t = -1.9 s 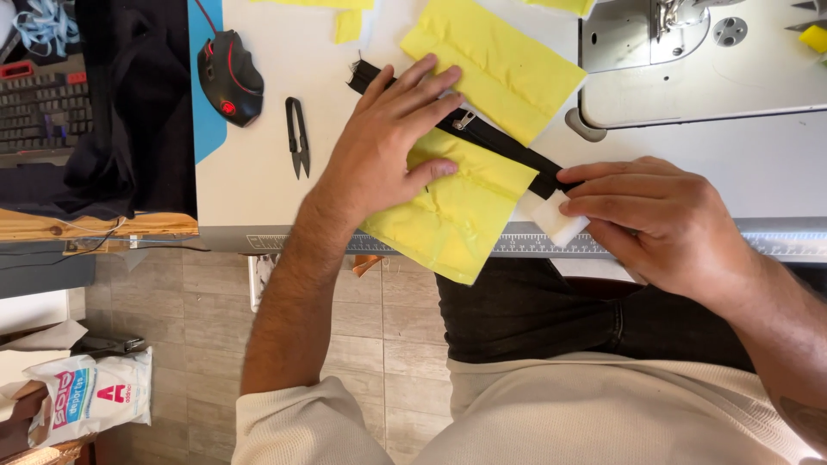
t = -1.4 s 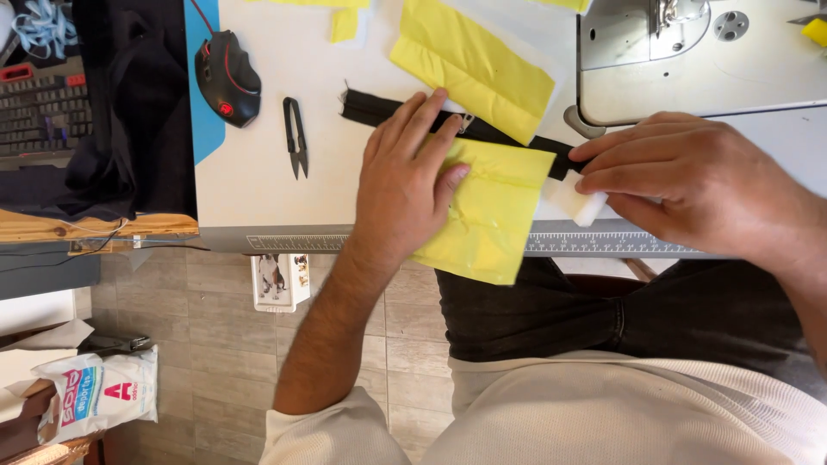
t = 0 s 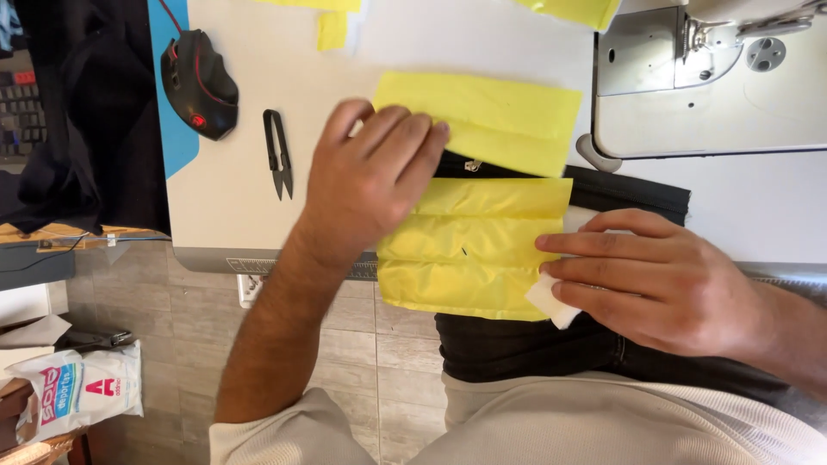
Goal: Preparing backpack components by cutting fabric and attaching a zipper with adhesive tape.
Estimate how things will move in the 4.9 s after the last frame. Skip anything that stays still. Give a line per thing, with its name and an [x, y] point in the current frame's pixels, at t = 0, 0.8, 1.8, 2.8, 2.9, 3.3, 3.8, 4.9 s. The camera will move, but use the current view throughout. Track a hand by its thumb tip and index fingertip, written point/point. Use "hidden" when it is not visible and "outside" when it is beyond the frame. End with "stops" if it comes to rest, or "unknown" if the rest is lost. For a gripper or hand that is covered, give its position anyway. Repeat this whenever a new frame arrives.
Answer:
black zipper: [523, 176] [503, 163] stops
narrow yellow quilted fabric panel: [478, 120] [476, 80] [485, 68] [453, 113] stops
small yellow fabric tab with white backing: [553, 300] [598, 255] [553, 272] [626, 170] [631, 157] [603, 178] [553, 204] [578, 153]
left hand: [435, 128]/[443, 124] [433, 215]/[408, 177] [421, 83]/[427, 81] [410, 142]/[413, 152] [405, 140]/[409, 151] [504, 227]/[473, 149] [507, 202]/[521, 207] [470, 162]/[463, 153]
right hand: [575, 302]/[560, 291] [621, 264]/[604, 247] [570, 280]/[553, 260] [648, 161]/[633, 135] [657, 145]/[640, 121] [621, 170]/[606, 137] [612, 182]/[599, 137] [584, 142]/[582, 112]

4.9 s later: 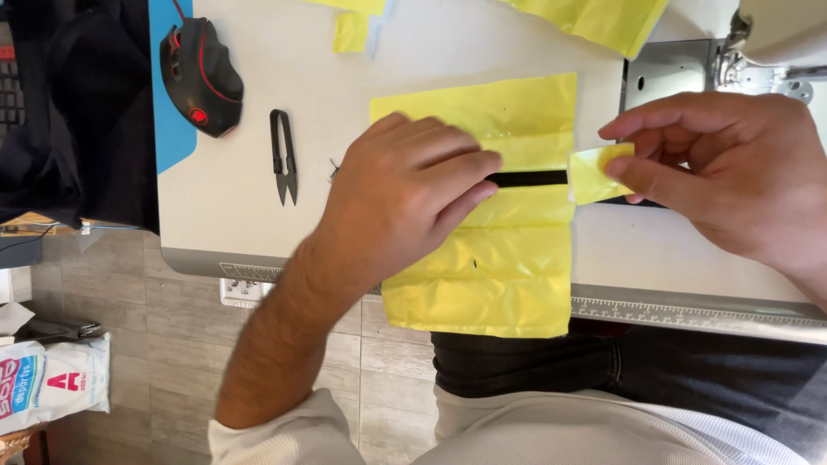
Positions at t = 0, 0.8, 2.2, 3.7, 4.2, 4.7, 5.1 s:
black zipper: [527, 178] [527, 178] [535, 175] [532, 175] [531, 174] [532, 171] [493, 168]
small yellow fabric tab with white backing: [601, 174] [588, 179] [575, 184] [569, 185] [571, 185] [578, 176] [578, 176]
left hand: [496, 179]/[490, 169] [498, 147]/[487, 147] [532, 201]/[503, 183] [526, 208]/[508, 180] [526, 212]/[508, 181] [522, 208]/[507, 179] [541, 190]/[530, 151]
right hand: [608, 165]/[608, 133] [602, 174]/[605, 144] [585, 175]/[597, 163] [573, 177]/[593, 164] [580, 174]/[595, 164] [586, 164]/[600, 152] [588, 164]/[602, 149]

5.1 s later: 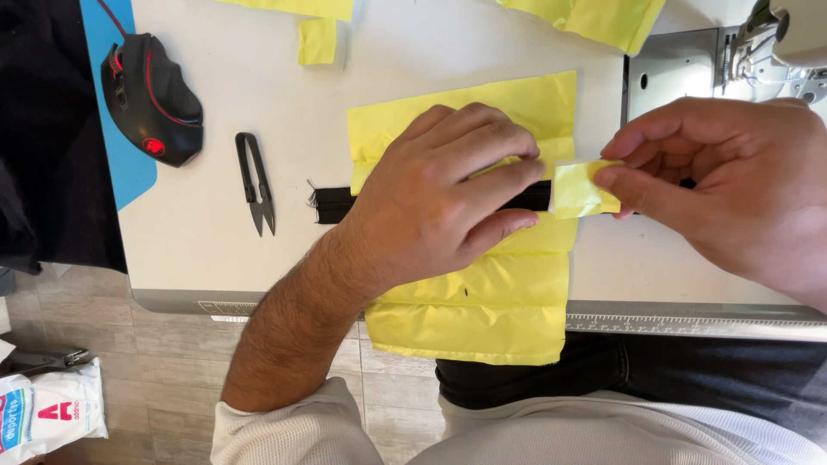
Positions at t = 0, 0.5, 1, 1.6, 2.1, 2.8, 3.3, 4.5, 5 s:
black zipper: [535, 196] [535, 196] [535, 196] [535, 196] [535, 196] [578, 191] [575, 193] [557, 194] [559, 195]
small yellow fabric tab with white backing: [584, 189] [553, 196] [546, 196] [550, 201] [545, 196] [544, 196] [544, 196] [533, 206] [538, 205]
left hand: [548, 215]/[533, 171] [549, 197]/[556, 106] [537, 193]/[556, 126] [538, 193]/[555, 130] [532, 190]/[548, 134] [531, 189]/[548, 141] [529, 189]/[547, 140] [521, 181]/[499, 221] [516, 172]/[500, 220]
right hand: [594, 176]/[609, 158] [567, 192]/[575, 173] [566, 190]/[572, 169] [591, 208]/[598, 178] [623, 223]/[635, 203] [623, 223]/[638, 211] stops

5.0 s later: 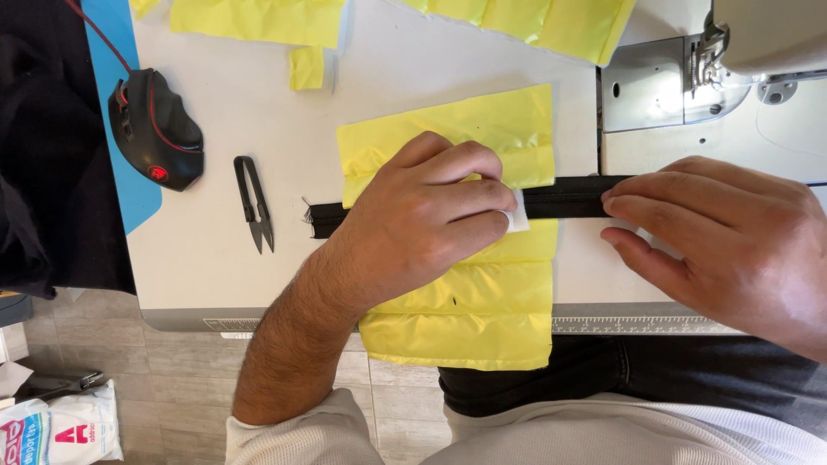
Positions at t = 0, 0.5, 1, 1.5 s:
black zipper: [536, 201] [539, 198] [577, 202] [615, 195]
small yellow fabric tab with white backing: [514, 212] [515, 201] [558, 203] [605, 191]
left hand: [492, 182]/[479, 228] [497, 186]/[482, 221] [546, 197]/[524, 223] [590, 208]/[582, 209]
right hand: [598, 228]/[612, 213] [605, 227]/[619, 214] [671, 244]/[682, 229] [629, 281]/[617, 241]

